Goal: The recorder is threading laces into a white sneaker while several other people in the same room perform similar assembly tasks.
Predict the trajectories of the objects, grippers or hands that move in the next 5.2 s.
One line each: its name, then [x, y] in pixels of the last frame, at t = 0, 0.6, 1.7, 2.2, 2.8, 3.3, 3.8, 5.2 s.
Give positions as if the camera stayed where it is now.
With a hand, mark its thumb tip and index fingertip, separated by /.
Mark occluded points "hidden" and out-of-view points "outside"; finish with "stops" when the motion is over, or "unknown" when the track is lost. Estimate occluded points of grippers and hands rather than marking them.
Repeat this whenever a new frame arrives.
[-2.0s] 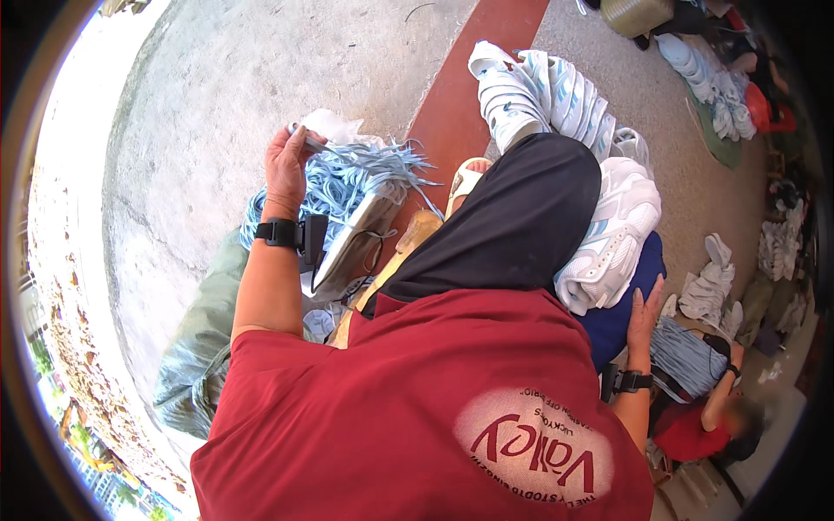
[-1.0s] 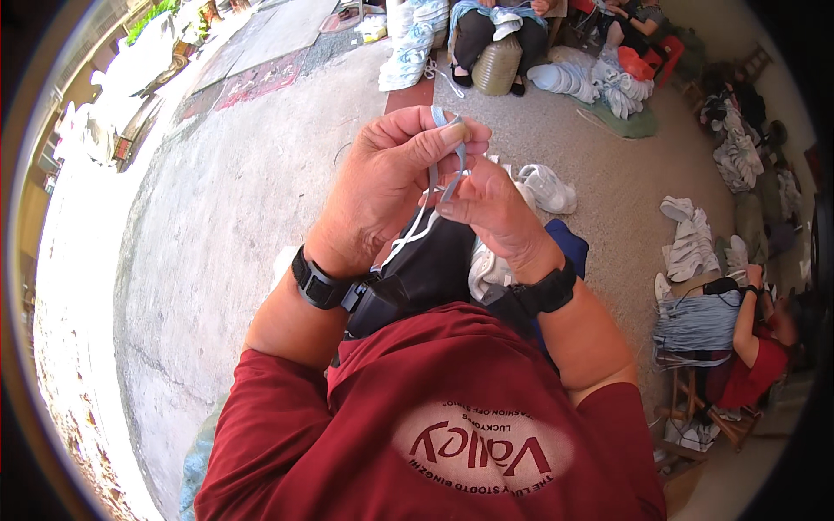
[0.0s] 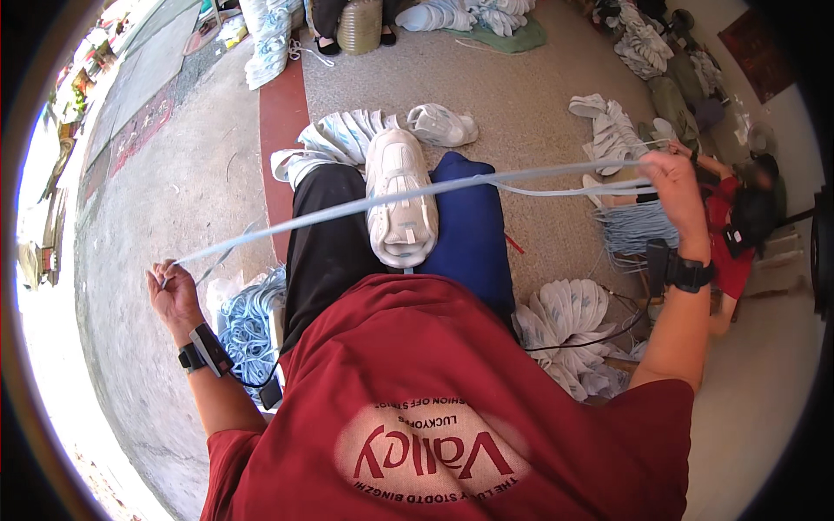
light blue shoelace: [397, 197] [441, 239] [358, 202] [401, 185] [400, 180] [404, 183] [392, 180] [387, 184]
light blue shoelace: [547, 191] [417, 281] stops
left hand: [148, 271]/[156, 275] [235, 278]/[233, 276] [318, 203]/[317, 184] [395, 186]/[394, 190] [384, 187]/[383, 187] [391, 183]/[385, 185] [383, 186]/[379, 189] [299, 192]/[297, 196]
right hand: [639, 169]/[637, 174] [492, 198]/[503, 202] [390, 207]/[393, 205] [402, 187]/[406, 189] [409, 181]/[417, 179] [410, 186]/[418, 183] [408, 188]/[404, 179] [445, 191]/[446, 194]

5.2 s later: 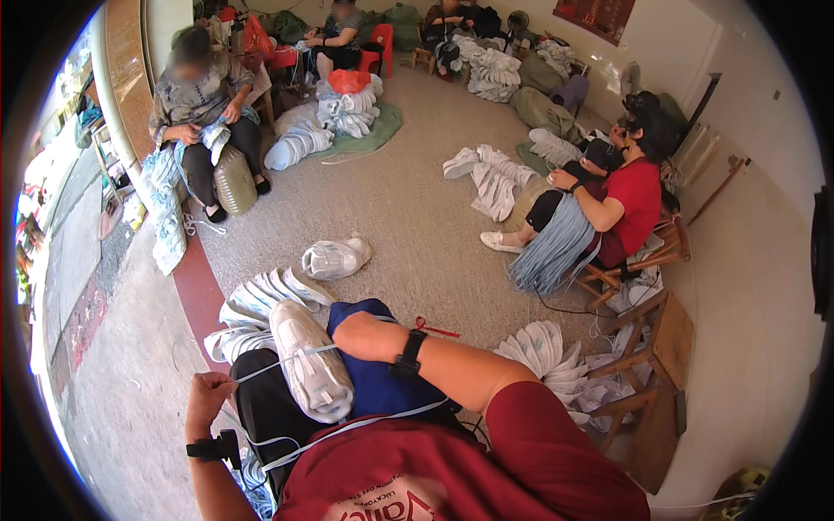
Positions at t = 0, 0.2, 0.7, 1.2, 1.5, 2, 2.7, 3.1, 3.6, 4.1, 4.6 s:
light blue shoelace: [297, 354] [305, 349] [304, 353] [311, 343] [313, 341] [307, 349] [309, 340] [307, 337] [303, 338] [301, 332] [318, 329]
left hand: [233, 385]/[233, 389] [217, 395]/[218, 398] [149, 442]/[152, 446] [131, 487]/[133, 483] [127, 496]/[131, 493] [227, 418]/[229, 410] [317, 373]/[312, 354] [317, 368]/[314, 348] [312, 368]/[312, 352] [305, 369]/[306, 354] [307, 357]/[302, 348]
right hand: [347, 340]/[349, 341] [403, 303]/[405, 305] [629, 296]/[627, 300] [570, 319]/[573, 321] [373, 355]/[377, 355] [351, 348]/[352, 348] [318, 334]/[324, 336] [313, 337]/[318, 329] [313, 339]/[316, 337] [307, 348]/[308, 347] [308, 346]/[312, 346]

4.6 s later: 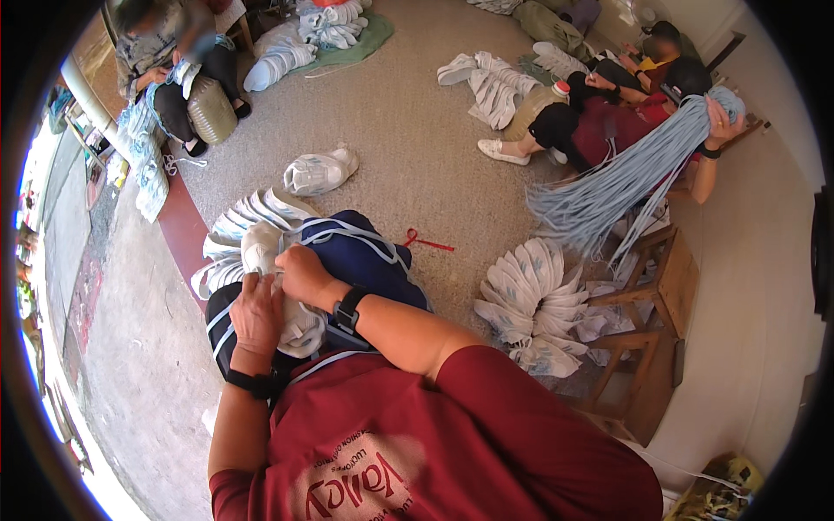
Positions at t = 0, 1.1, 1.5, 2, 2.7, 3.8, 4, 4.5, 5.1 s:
light blue shoelace: [289, 254] [314, 235] [301, 240] [265, 285] [296, 269] [291, 269] [274, 284] [271, 322] [268, 311]
left hand: [277, 287]/[272, 278] [281, 279]/[275, 279] [279, 279]/[274, 282] [288, 326]/[285, 337] [253, 315]/[257, 310] [261, 320]/[260, 315] [279, 331]/[278, 324] [265, 338]/[263, 329] [173, 331]/[184, 341]
right hand: [281, 275]/[285, 274] [288, 277]/[283, 276] [286, 275]/[279, 270] [297, 297]/[279, 293] [397, 189]/[392, 204] [678, 86]/[667, 104] [494, 83]/[496, 109] [270, 314]/[300, 314] [244, 177]/[271, 169]

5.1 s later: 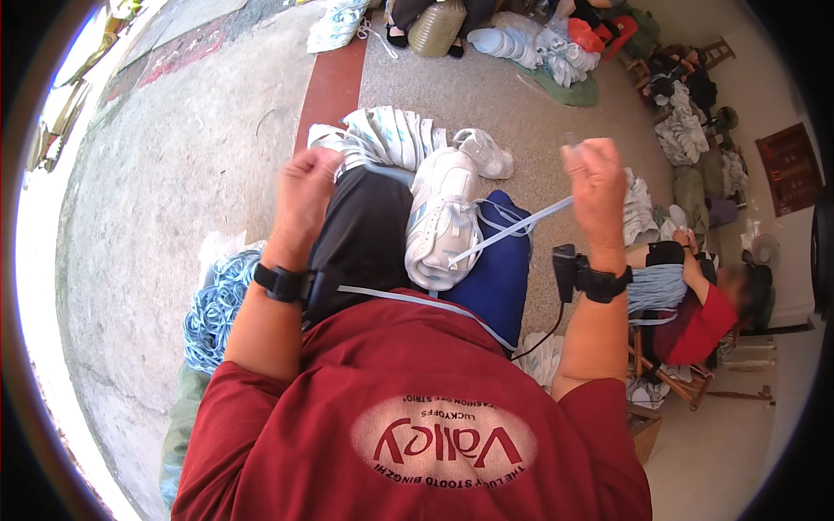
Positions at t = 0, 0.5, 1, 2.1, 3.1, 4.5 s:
light blue shoelace: [482, 234] [456, 205] [435, 200] [444, 188] [487, 216] [475, 210]
left hand: [339, 152]/[339, 170] [393, 175]/[395, 182] [433, 174]/[423, 181] [434, 187]/[430, 193] [432, 200]/[428, 197] [426, 204]/[426, 199]
right hand: [572, 146]/[581, 160] [586, 195]/[587, 199] [457, 218]/[455, 203] [462, 187]/[465, 190] [443, 198]/[446, 199] [434, 336]/[445, 344]

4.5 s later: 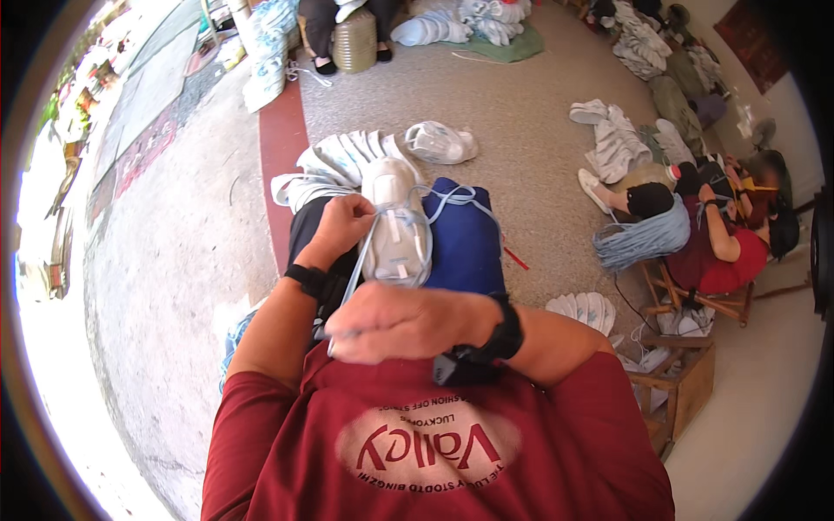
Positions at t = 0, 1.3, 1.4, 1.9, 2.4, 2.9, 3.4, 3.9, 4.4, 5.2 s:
white sneaker: [396, 224] [369, 290] [369, 290] [369, 290] [369, 290] [388, 230] [392, 227] stops
light blue shoelace: [395, 212] [402, 230] [398, 237] [393, 249] [371, 232] [432, 125] [237, 272] [466, 107] [467, 134] [458, 142]
left hand: [370, 220]/[369, 215] [387, 242]/[407, 219] [381, 251]/[402, 226] [385, 271]/[394, 256] [352, 208]/[356, 213] [393, 255]/[391, 240] [380, 218]/[374, 212] [380, 212]/[377, 207] [390, 201]/[390, 199] [378, 201]/[372, 194]
right hand: [342, 354]/[368, 356] [390, 240]/[374, 258] [387, 242]/[374, 269] [385, 266]/[381, 304] [387, 234]/[389, 259] unknown

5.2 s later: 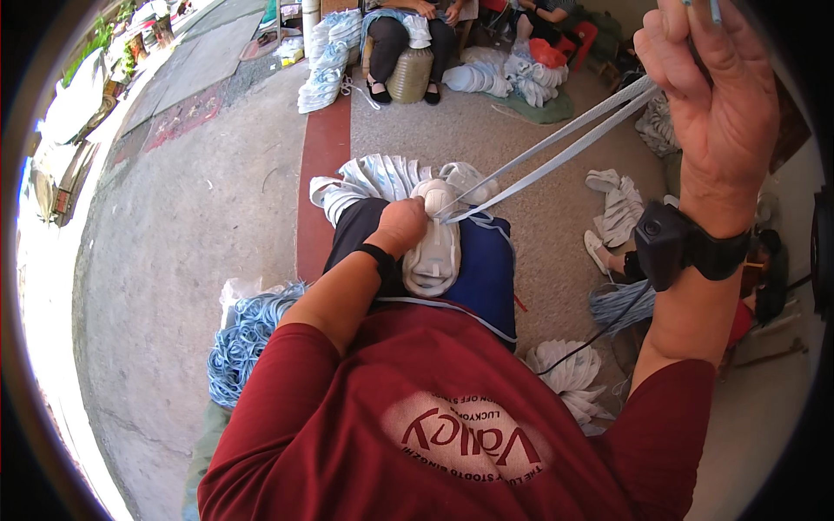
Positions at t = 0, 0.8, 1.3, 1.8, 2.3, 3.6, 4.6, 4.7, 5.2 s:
light blue shoelace: [521, 169] [507, 175] [505, 172] [494, 153] [437, 245] [435, 243] [450, 299] [450, 316] [424, 278]
left hand: [421, 215]/[416, 209] [406, 197]/[408, 197] [383, 184]/[386, 188] [432, 204]/[435, 179] [446, 272]/[440, 272] [443, 273]/[441, 271] [483, 294]/[457, 320] [501, 344]/[466, 365] [441, 294]/[429, 303]
right hand: outside/[679, 17] outside/[651, 13] outside unknown

